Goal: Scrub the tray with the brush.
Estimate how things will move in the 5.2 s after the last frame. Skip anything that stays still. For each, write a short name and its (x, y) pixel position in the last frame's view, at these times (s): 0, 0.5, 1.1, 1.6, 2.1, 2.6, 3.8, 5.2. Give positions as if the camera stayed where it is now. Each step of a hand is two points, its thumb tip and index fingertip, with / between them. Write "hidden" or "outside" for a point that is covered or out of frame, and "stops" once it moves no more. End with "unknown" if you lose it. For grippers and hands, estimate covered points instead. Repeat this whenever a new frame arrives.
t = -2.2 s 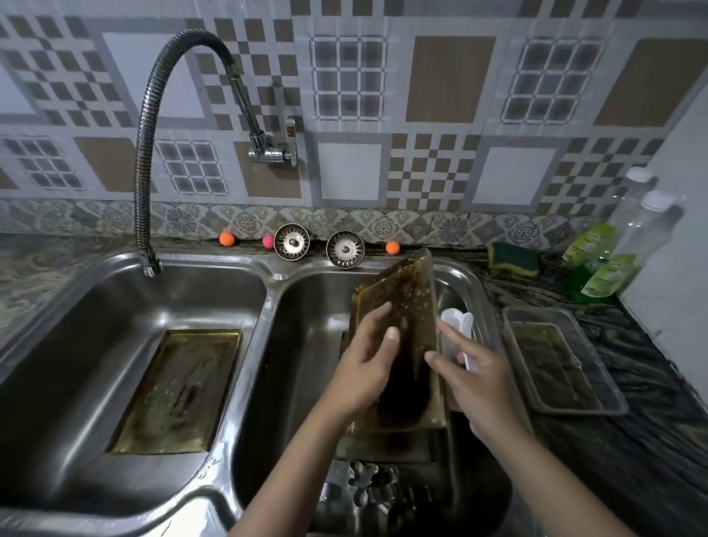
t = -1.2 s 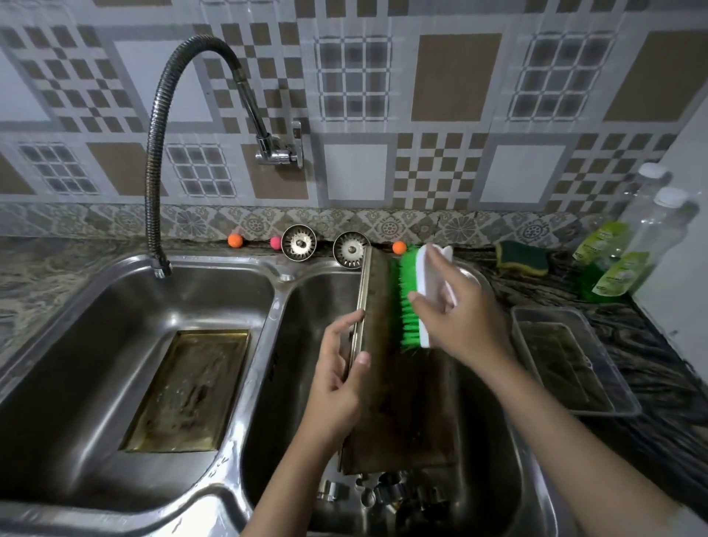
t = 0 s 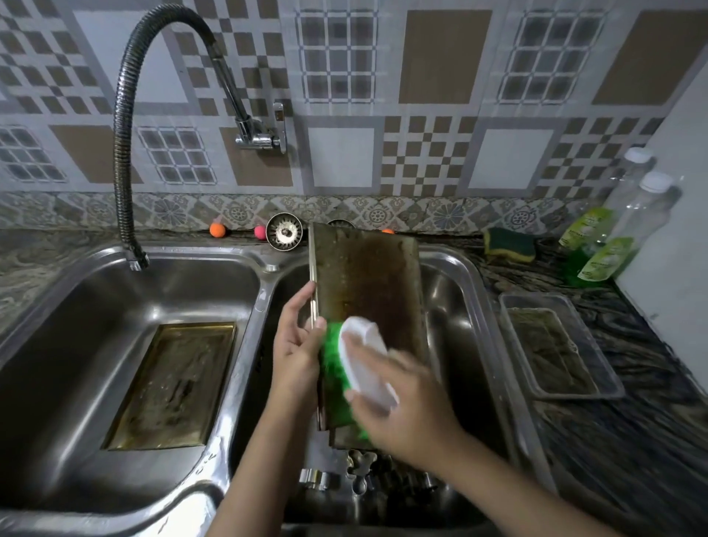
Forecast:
white scrub brush with green bristles: (357, 368) (359, 388) (371, 391) (423, 329) (451, 327) (371, 347) (394, 350) (479, 319)
stained metal baking tray: (368, 323) (362, 329) (356, 337) (385, 334) (377, 351) (242, 319) (175, 389) (175, 389)
stained metal baking tray: (347, 438) (347, 438) (347, 438) (347, 438) (347, 438) (347, 438) (347, 438) (396, 334)
left hand: (331, 316)/(320, 282) (325, 322)/(316, 289) (323, 327)/(309, 294) (344, 316)/(370, 300) (327, 358)/(333, 338) (179, 351)/(190, 329) (291, 319)/(291, 307) (358, 337)/(370, 307)
right hand: (348, 396)/(349, 330) (349, 414)/(347, 349) (361, 407)/(359, 347) (366, 351)/(398, 300) (423, 345)/(434, 310) (355, 339)/(359, 316) (383, 366)/(382, 334) (467, 319)/(475, 282)

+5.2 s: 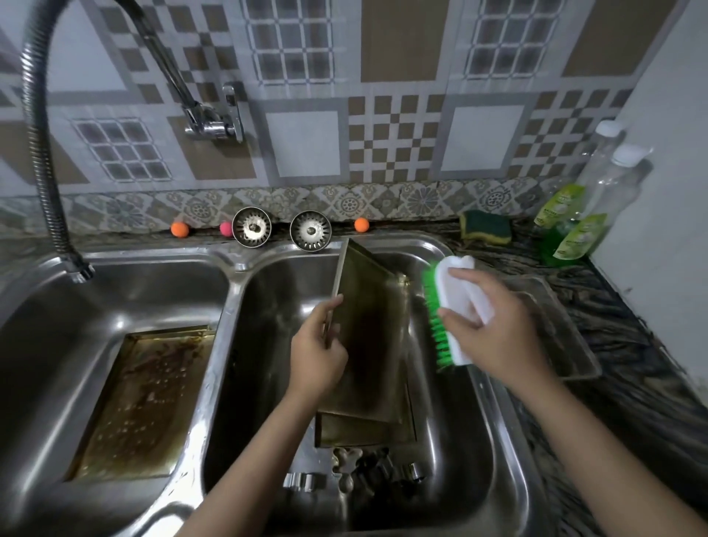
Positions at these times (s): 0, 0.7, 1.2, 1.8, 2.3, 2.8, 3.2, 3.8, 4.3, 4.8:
white scrub brush with green bristles: (455, 310) (386, 315) (364, 285) (329, 350) (358, 324) (367, 347) (412, 310) (427, 318) (418, 331) (403, 333)
stained metal baking tray: (367, 334) (351, 362) (373, 355) (306, 321) (295, 329) (297, 334) (321, 328) (339, 339) (358, 367) (370, 394)
left hand: (333, 336)/(344, 303) (303, 355)/(306, 325) (327, 342)/(330, 317) (266, 325)/(261, 306) (263, 333)/(262, 310) (252, 339)/(251, 319) (264, 339)/(259, 318) (279, 338)/(279, 318) (379, 335)/(377, 302) (344, 368)/(346, 330)
right hand: (443, 311)/(449, 271) (377, 314)/(394, 257) (351, 287)/(380, 225) (324, 367)/(331, 293) (346, 336)/(366, 270) (359, 370)/(360, 298) (391, 322)/(403, 265) (396, 338)/(400, 288) (387, 357)/(385, 316) (389, 340)/(398, 297)

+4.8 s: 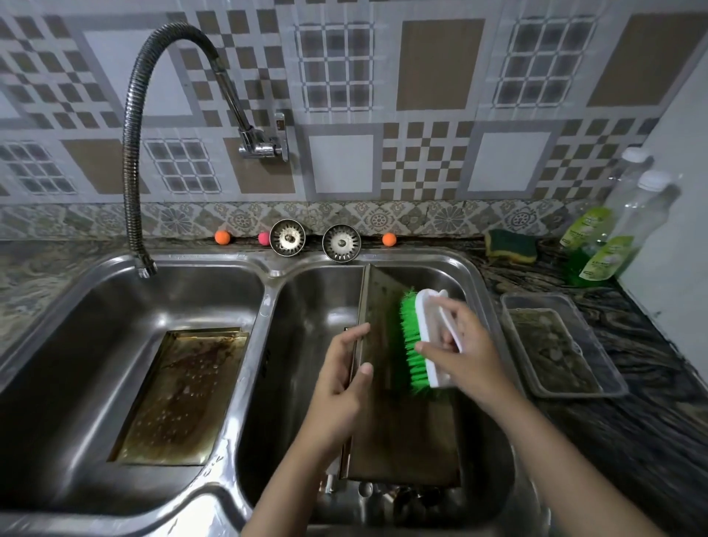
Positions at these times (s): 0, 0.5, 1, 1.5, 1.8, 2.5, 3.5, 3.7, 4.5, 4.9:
white scrub brush with green bristles: (428, 339) (439, 306) (369, 317) (370, 372) (375, 328) (414, 337) (355, 350) (356, 366) (390, 355) (542, 312)
stained metal baking tray: (402, 382) (398, 380) (392, 369) (342, 313) (378, 349) (375, 353) (234, 337) (183, 354) (181, 397) (181, 397)
left hand: (372, 367)/(375, 332) (366, 369)/(361, 326) (360, 354)/(344, 315) (306, 317)/(287, 280) (357, 349)/(340, 308) (367, 345)/(373, 322) (168, 364)/(179, 346) (124, 380)/(134, 363) (251, 314)/(252, 302) (348, 385)/(346, 372)
right hand: (414, 345)/(423, 305) (424, 308)/(438, 270) (364, 343)/(370, 285) (366, 405)/(370, 349) (364, 353)/(373, 299) (371, 339)/(392, 300) (346, 337)/(343, 322) (349, 353)/(345, 343) (376, 360)/(394, 308) (521, 308)/(529, 260)

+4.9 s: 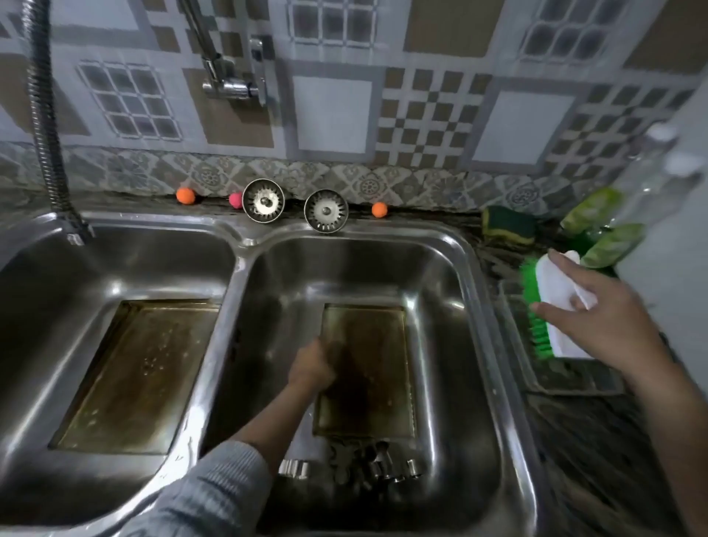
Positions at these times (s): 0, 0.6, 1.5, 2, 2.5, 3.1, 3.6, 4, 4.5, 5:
white scrub brush with green bristles: (555, 307) (547, 335) (433, 299) (406, 288) (365, 317) (396, 287) (356, 351) (342, 370) (381, 356) (390, 371)
stained metal baking tray: (364, 371) (373, 352) (403, 349) (394, 355) (393, 338) (382, 358) (379, 338) (361, 314) (349, 322) (342, 322)
left hand: (331, 366)/(329, 351) (348, 337)/(354, 307) (353, 327)/(364, 303) (342, 329)/(350, 305) (331, 315)/(336, 293) (334, 327)/(341, 308) (314, 317)/(315, 304) (297, 307)/(293, 296) (289, 319)/(289, 307) (282, 310)/(281, 300)
right hand: (532, 301)/(547, 247) (528, 338)/(550, 279) (418, 301)/(456, 237) (389, 297)/(431, 221) (352, 344)/(379, 250) (380, 288)/(425, 214) (347, 385)/(354, 293) (330, 401)/(353, 312) (363, 376)/(401, 295) (374, 384)/(404, 307)

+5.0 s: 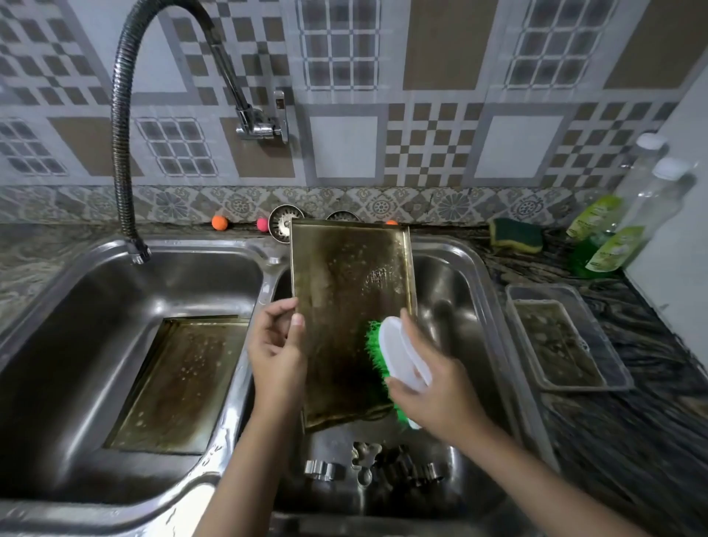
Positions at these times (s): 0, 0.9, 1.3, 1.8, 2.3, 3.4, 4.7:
white scrub brush with green bristles: (397, 365) (455, 318) (462, 326) (420, 347) (426, 305) (409, 347) (436, 322)
stained metal baking tray: (352, 321) (363, 330) (393, 343) (388, 355) (396, 367) (344, 323) (380, 354)
left hand: (300, 313)/(299, 303) (291, 328)/(294, 314) (345, 327)/(346, 316) (385, 353)/(381, 305) (369, 360)/(353, 309) (320, 326)/(294, 282) (371, 349)/(366, 323)
right hand: (384, 379)/(407, 307) (429, 334)/(436, 283) (427, 342)/(432, 302) (406, 345)/(424, 298) (410, 311)/(421, 262) (395, 355)/(405, 306) (400, 334)/(413, 296)

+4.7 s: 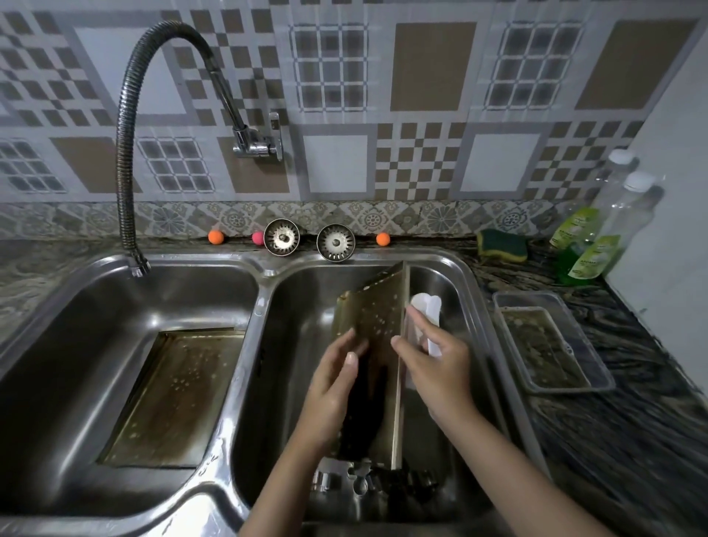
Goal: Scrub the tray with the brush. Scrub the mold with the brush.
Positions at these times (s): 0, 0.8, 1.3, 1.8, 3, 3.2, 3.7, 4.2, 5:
white scrub brush with green bristles: (426, 328) (330, 321) (345, 371) (371, 389) (539, 338) (541, 334) (413, 363) (387, 366) (399, 396)
stained metal baking tray: (373, 360) (243, 346) (181, 392) (179, 400) stops
small fluted metal mold: (325, 482) (325, 482) (325, 482) (325, 482) (386, 376) (388, 371) (390, 369) (365, 382) (368, 380)
left hand: (363, 355)/(359, 331) (190, 370)/(197, 347) (136, 407)/(142, 393) (281, 380)/(282, 361) (393, 390)/(397, 363) (396, 385)/(398, 357) (400, 375)/(406, 356) (374, 390)/(380, 369) (374, 384)/(364, 364)
right hand: (391, 341)/(404, 303) (308, 318)/(316, 293) (331, 373)/(333, 346) (358, 399)/(368, 348) (520, 339)/(521, 301) (522, 336)/(525, 296) (402, 363)/(429, 307) (377, 360)/(402, 319) (395, 381)/(413, 347)

